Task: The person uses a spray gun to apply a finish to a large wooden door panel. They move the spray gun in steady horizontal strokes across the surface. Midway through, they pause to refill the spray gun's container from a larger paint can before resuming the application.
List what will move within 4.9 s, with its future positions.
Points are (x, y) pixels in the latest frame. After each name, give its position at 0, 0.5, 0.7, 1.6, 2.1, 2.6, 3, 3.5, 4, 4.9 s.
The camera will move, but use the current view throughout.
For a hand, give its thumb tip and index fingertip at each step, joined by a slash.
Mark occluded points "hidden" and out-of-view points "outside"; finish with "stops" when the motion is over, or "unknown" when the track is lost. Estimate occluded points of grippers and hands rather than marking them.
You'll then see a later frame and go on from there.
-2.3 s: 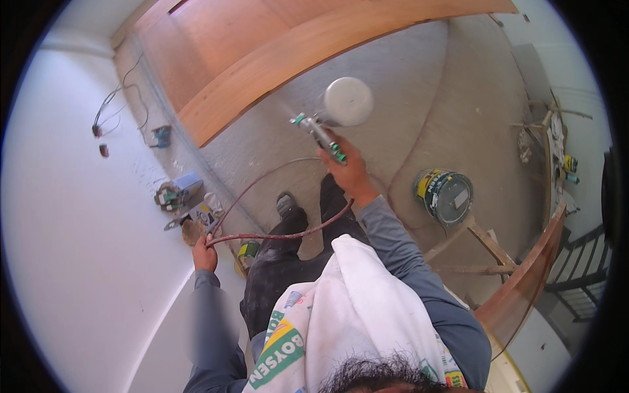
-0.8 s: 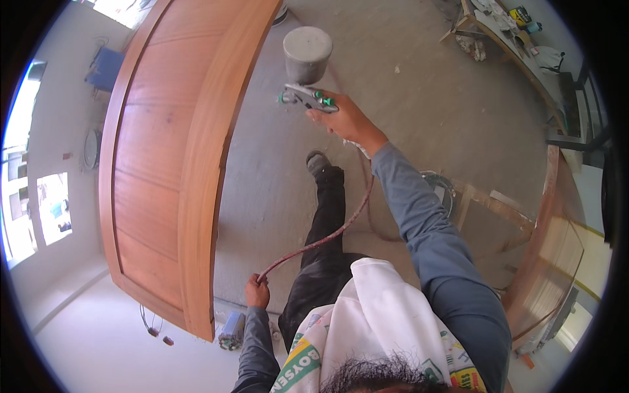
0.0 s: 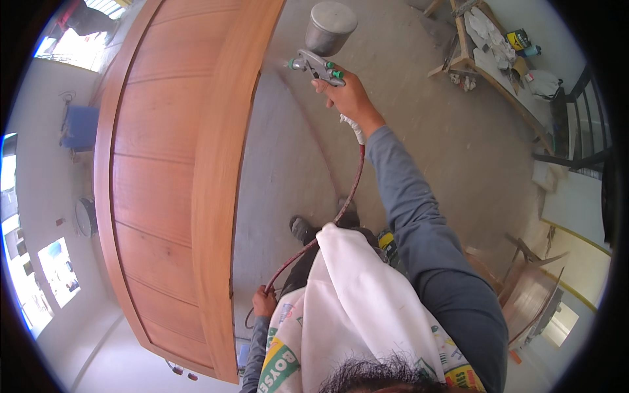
silver spray gun with paint cup: (321, 55) outside outside outside outside outside outside outside outside (115, 49)
red air hose: (339, 216) (346, 117) (351, 94) (282, 129) (261, 95) (291, 95) (254, 79) (295, 61) (319, 72) (289, 166)
left hand: (271, 287)/(271, 291) (308, 205)/(307, 218) (320, 194)/(320, 198) (311, 273)/(308, 283) (263, 246)/(264, 256) (248, 247)/(249, 257) (254, 245)/(256, 256) (285, 256)/(288, 268) (326, 277)/(330, 290) (332, 328)/(346, 334)
right hand: (316, 77)/(317, 72) outside outside outside outside outside outside outside (152, 1)/(156, 2) (121, 67)/(125, 63)

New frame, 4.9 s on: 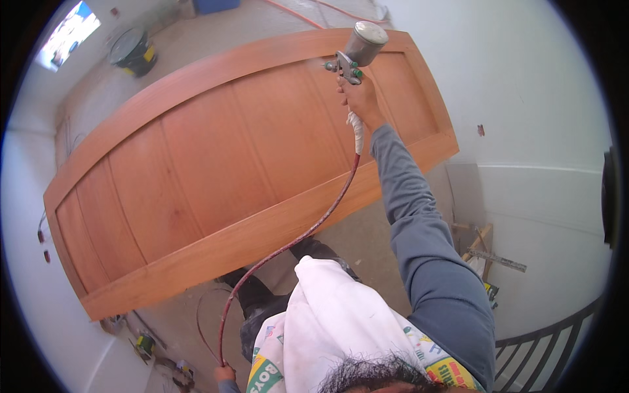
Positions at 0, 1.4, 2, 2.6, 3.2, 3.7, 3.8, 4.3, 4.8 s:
silver spray gun with paint cup: (353, 60) (133, 134) (134, 138) (174, 109) (58, 208) (66, 194) (75, 185) (48, 211) (62, 262)
red air hose: (295, 241) (215, 284) (212, 285) (213, 278) (156, 309) (158, 306) (157, 303) (144, 306) (185, 313)
left hand: (225, 361)/(230, 371) (204, 387)/(217, 392) (200, 384)/(212, 390) (192, 377)/(202, 383) outside (180, 392)/outside (176, 390)/outside outside outside
right hand: (337, 78)/(337, 76) (134, 159)/(140, 150) (136, 162)/(142, 153) (171, 135)/(177, 128) (63, 223)/(65, 215) (73, 209)/(74, 200) (80, 201)/(81, 191) (54, 224)/(54, 215) (71, 271)/(73, 265)

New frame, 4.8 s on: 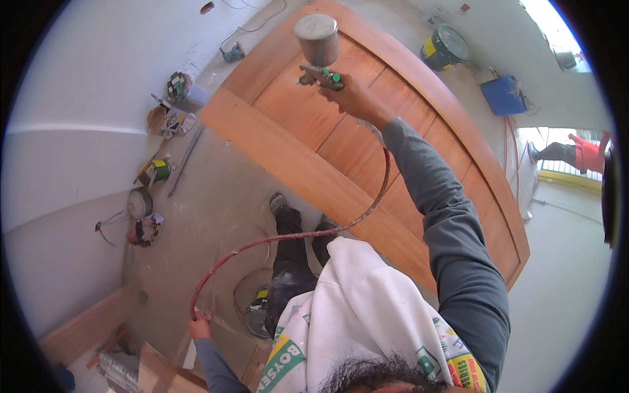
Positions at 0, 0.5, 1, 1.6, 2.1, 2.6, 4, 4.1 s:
silver spray gun with paint cup: (318, 64) (328, 40) (339, 40) (436, 273) (473, 374) outside (508, 382) (508, 382)
red air hose: (295, 236) (298, 227) (301, 227) (321, 288) (347, 290) (415, 316) (413, 338) (413, 339)
left hand: (195, 307)/(205, 317) (214, 322)/(223, 331) (204, 319)/(214, 325) (225, 283)/(221, 285) (277, 299)/(267, 292) (374, 319)/(366, 314) (380, 347)/(372, 344) (380, 347)/(372, 344)
right hand: (321, 90)/(323, 88) (325, 63)/(327, 61) (336, 64)/(336, 62) (420, 302)/(427, 276) (458, 379)/(461, 373) outside (499, 385)/(504, 379) (499, 385)/(504, 379)

